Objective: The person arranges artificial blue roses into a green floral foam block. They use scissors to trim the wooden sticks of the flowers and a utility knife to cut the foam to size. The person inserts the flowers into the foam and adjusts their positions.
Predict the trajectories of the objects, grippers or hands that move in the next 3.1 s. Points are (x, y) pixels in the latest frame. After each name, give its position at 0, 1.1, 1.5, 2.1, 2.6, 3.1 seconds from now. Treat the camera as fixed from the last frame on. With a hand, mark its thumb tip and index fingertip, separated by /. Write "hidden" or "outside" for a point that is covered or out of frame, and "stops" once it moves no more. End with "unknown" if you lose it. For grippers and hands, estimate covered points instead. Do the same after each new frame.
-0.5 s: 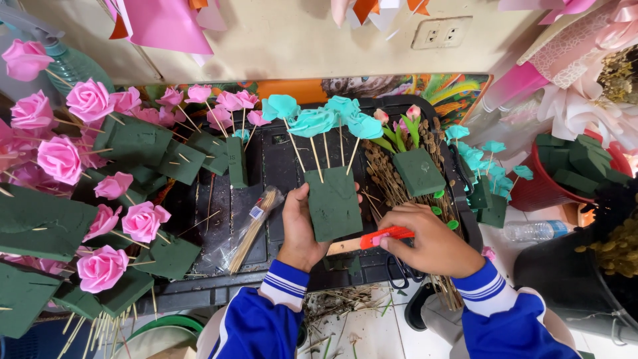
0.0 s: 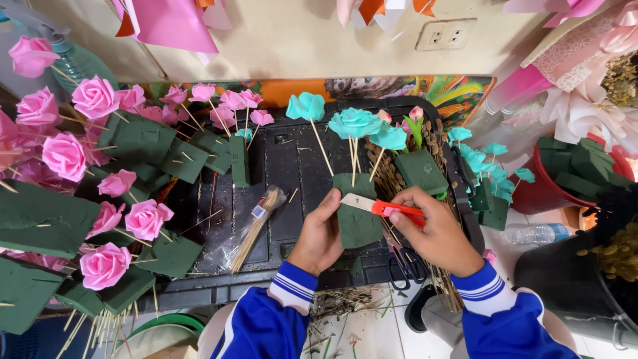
green foam block with blue roses: (356, 199) (352, 200) (312, 189) (325, 201) (355, 203) (365, 209)
red utility knife: (384, 208) (391, 219) (388, 226) (348, 255) (364, 265) (364, 265)
left hand: (339, 193)/(354, 181) (335, 188)/(358, 181) (325, 191)/(292, 170) (326, 199)/(336, 183) (343, 209)/(338, 195) (357, 218)/(353, 204)
right hand: (393, 217)/(391, 207) (402, 220)/(395, 219) (404, 232)/(403, 232) (358, 256)/(358, 251) (373, 218)/(367, 197) (372, 216)/(375, 199)

